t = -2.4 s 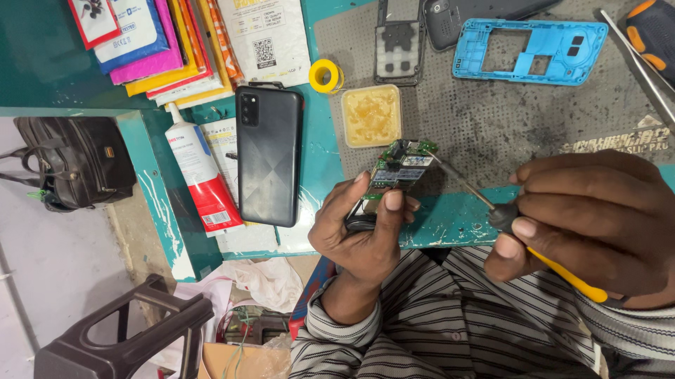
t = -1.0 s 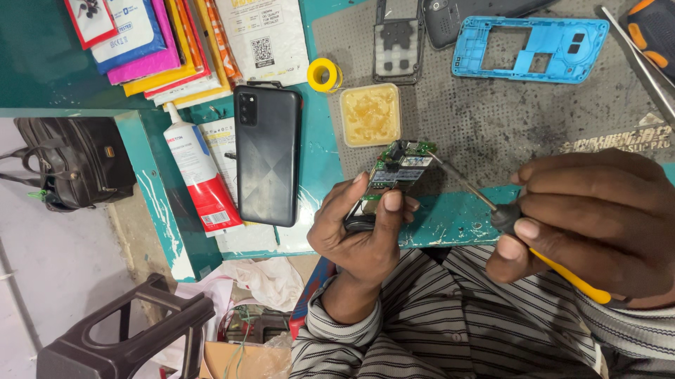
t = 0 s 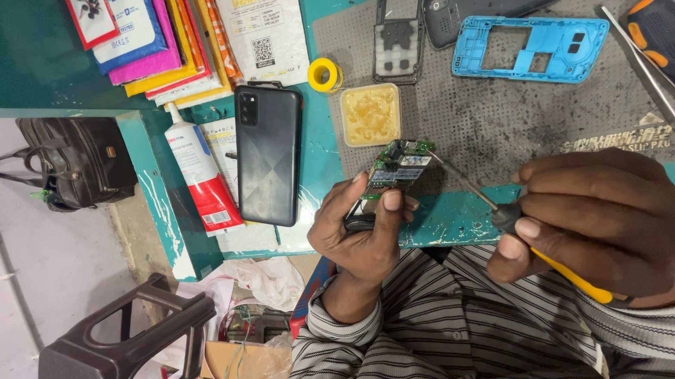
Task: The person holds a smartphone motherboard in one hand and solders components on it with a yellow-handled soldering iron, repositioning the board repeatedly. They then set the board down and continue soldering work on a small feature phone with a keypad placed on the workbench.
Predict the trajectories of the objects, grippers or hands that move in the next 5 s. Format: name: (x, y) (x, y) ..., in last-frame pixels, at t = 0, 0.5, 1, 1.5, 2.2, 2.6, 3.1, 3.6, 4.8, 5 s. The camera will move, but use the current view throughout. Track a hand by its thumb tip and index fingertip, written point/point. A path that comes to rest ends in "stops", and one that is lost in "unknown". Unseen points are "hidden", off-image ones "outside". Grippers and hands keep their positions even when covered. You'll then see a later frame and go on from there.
green phone circuit board: (393, 176) (393, 175) (394, 176) (394, 176) (393, 147) (390, 143) (380, 138) (397, 145) (402, 175) (402, 174)
yellow-handled soldering iron: (507, 218) (511, 217) (506, 216) (512, 222) (561, 205) (566, 257) (547, 236) (579, 257) (528, 212) (522, 209)
left hand: (390, 197)/(364, 174) (389, 197)/(363, 172) (390, 197)/(364, 174) (391, 198)/(364, 173) (392, 169)/(367, 142) (388, 167)/(362, 136) (381, 162)/(354, 137) (394, 167)/(368, 139) (400, 193)/(375, 168) (399, 193)/(374, 168)
right hand: (493, 244)/(524, 229) (498, 242)/(523, 226) (494, 238)/(524, 224) (493, 244)/(525, 228) (560, 227)/(600, 211) (553, 259)/(583, 273) (532, 243)/(554, 245) (568, 254)/(610, 260) (508, 245)/(535, 220) (503, 239)/(528, 217)

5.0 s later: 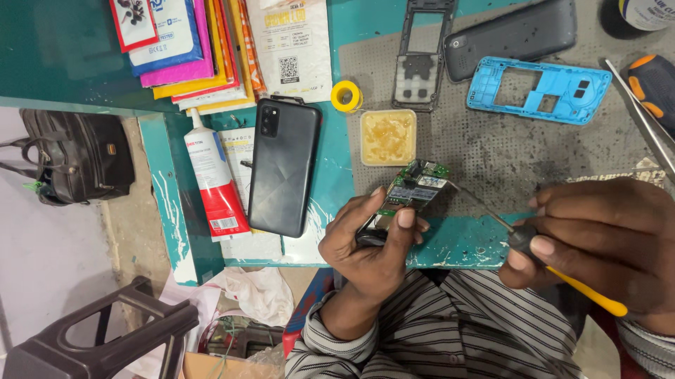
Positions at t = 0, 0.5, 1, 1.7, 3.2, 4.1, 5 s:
yellow-handled soldering iron: (523, 239) (515, 233) (512, 232) (511, 234) (509, 235) (512, 235) (513, 239)
right hand: (503, 266)/(530, 247) (499, 250)/(525, 238) (497, 250)/(517, 237) (498, 258)/(517, 240) (501, 269)/(517, 244) (502, 269)/(514, 245) (508, 271)/(513, 248)

